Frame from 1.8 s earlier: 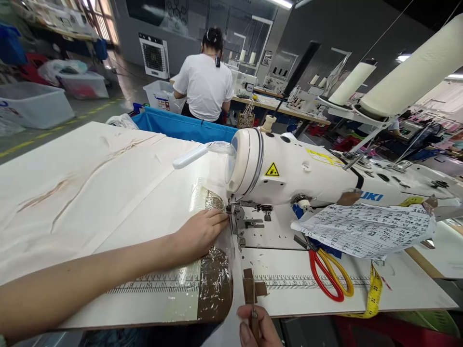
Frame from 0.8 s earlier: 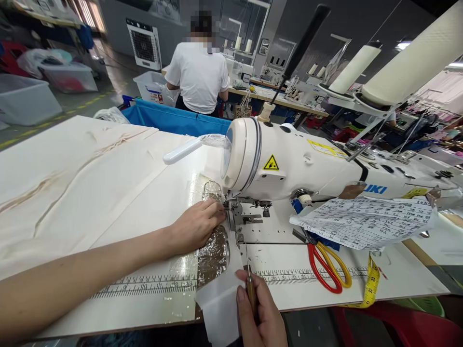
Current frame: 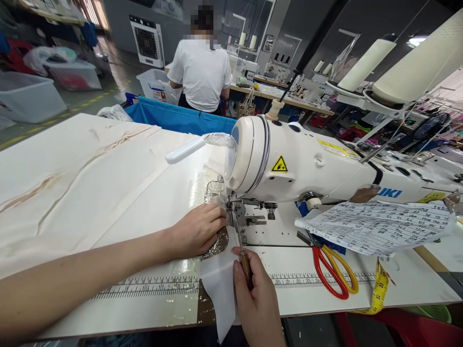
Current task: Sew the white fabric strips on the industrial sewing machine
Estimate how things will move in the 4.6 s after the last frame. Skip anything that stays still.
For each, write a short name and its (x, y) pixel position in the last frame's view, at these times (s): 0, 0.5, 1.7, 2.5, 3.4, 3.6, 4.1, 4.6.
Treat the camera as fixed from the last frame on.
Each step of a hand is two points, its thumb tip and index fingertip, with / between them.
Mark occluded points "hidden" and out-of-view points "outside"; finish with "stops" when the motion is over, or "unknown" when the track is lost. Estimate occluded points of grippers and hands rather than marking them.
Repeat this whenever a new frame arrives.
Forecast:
wooden-handled awl: (245, 262) (243, 257) (240, 240) (238, 237) stops
white fabric piece: (221, 275) (220, 267) (219, 246) (218, 242) stops
left hand: (216, 228)/(229, 225) (218, 227)/(227, 218) (226, 208)/(226, 214) (226, 208)/(225, 213) (228, 207)/(223, 213) (228, 207)/(224, 213) (227, 207)/(224, 212) (221, 209)/(225, 209)
right hand: (238, 259)/(231, 251) (236, 256)/(230, 247) (244, 246)/(236, 233) (245, 242)/(235, 231) (239, 245)/(235, 230) stops

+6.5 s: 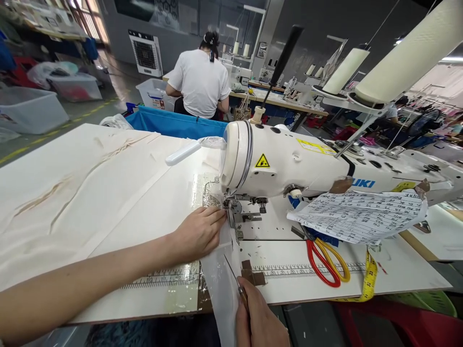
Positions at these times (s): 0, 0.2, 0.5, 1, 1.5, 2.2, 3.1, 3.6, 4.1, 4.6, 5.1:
wooden-handled awl: (240, 289) (240, 285) (239, 280) (236, 270) (231, 253) (235, 264) (255, 271) (260, 275) (231, 257) (223, 248) (223, 249)
white fabric piece: (221, 275) (221, 271) (221, 269) (220, 264) (218, 247) (220, 242) (210, 201) (209, 196) (208, 191) (207, 191) (206, 185)
left hand: (220, 231)/(228, 217) (221, 233)/(228, 217) (222, 238)/(229, 221) (222, 243)/(230, 225) (218, 229)/(227, 216) (221, 236)/(226, 224) (223, 241)/(228, 225) (223, 240)/(228, 224) (220, 230)/(225, 219) (220, 229)/(225, 218) (215, 217)/(220, 211)
right hand: (246, 299)/(235, 277) (244, 294)/(235, 273) (241, 291)/(235, 269) (239, 281)/(232, 261) (237, 260)/(228, 247) (235, 267)/(228, 254) (249, 272)/(245, 260) (252, 271)/(250, 258) (227, 251)/(222, 238) (223, 243)/(222, 231) (220, 251)/(220, 236)

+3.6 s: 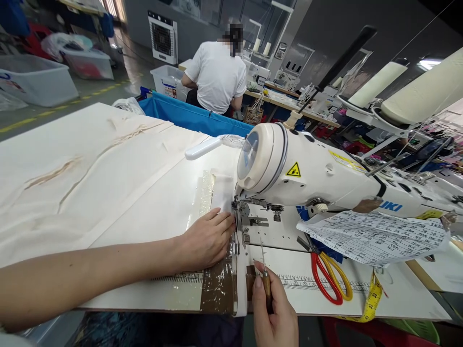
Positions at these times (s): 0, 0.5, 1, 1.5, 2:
wooden-handled awl: (266, 282) (239, 261) (231, 251) (230, 251) (239, 248)
white fabric piece: (222, 196) (221, 190) (220, 189) (219, 183) (214, 189)
left hand: (229, 242)/(235, 226) (228, 231)/(232, 220) (227, 230)/(233, 219) (223, 217)/(228, 211) (201, 241)/(209, 228)
right hand: (259, 277)/(255, 263) (235, 254)/(230, 240) (232, 246)/(230, 233) (228, 253)/(228, 237) (234, 256)/(241, 234)

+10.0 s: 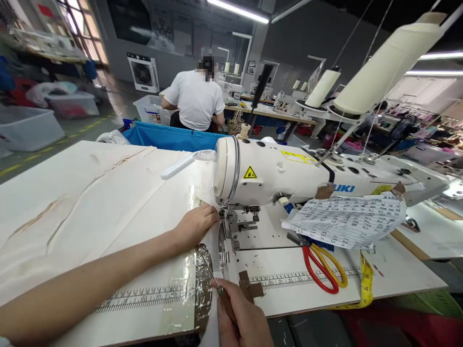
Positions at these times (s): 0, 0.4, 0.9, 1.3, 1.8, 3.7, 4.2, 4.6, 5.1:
wooden-handled awl: (223, 299) (230, 248) (228, 244) (229, 243) (229, 244) hidden hidden hidden (243, 282)
white fabric piece: (213, 260) (214, 238) (215, 234) (215, 233) (214, 233) (226, 274) (227, 307) (221, 313) (218, 299)
left hand: (217, 220)/(217, 223) (216, 217)/(215, 223) (218, 216)/(215, 222) (219, 216)/(215, 223) (218, 216)/(215, 222) (210, 242)/(222, 231) (205, 234)/(223, 228) (211, 230)/(223, 226) (211, 227)/(223, 226)
right hand: (224, 296)/(210, 278) (235, 253)/(229, 241) (233, 248)/(225, 237) stops

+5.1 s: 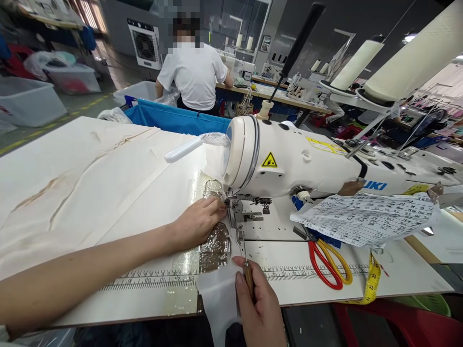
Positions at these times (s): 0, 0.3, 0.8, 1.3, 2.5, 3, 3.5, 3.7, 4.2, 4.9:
wooden-handled awl: (248, 274) (244, 263) (242, 252) (239, 250) (237, 239) (236, 237) (236, 235) (238, 237) (236, 236) (234, 234)
white fabric piece: (221, 287) (219, 276) (219, 271) (218, 265) (217, 241) (216, 239) stops
left hand: (216, 216)/(228, 215) (216, 220)/(227, 222) (215, 222)/(225, 221) (217, 222)/(223, 215) (224, 206)/(223, 210) (225, 206)/(223, 210) (224, 206)/(222, 210) (224, 206)/(223, 209) (224, 206)/(222, 210) (216, 207)/(222, 207)
right hand: (239, 271)/(234, 260) (236, 259)/(230, 251) (236, 248)/(229, 241) (234, 248)/(227, 239) (241, 240)/(234, 230) (241, 237)/(232, 228) stops

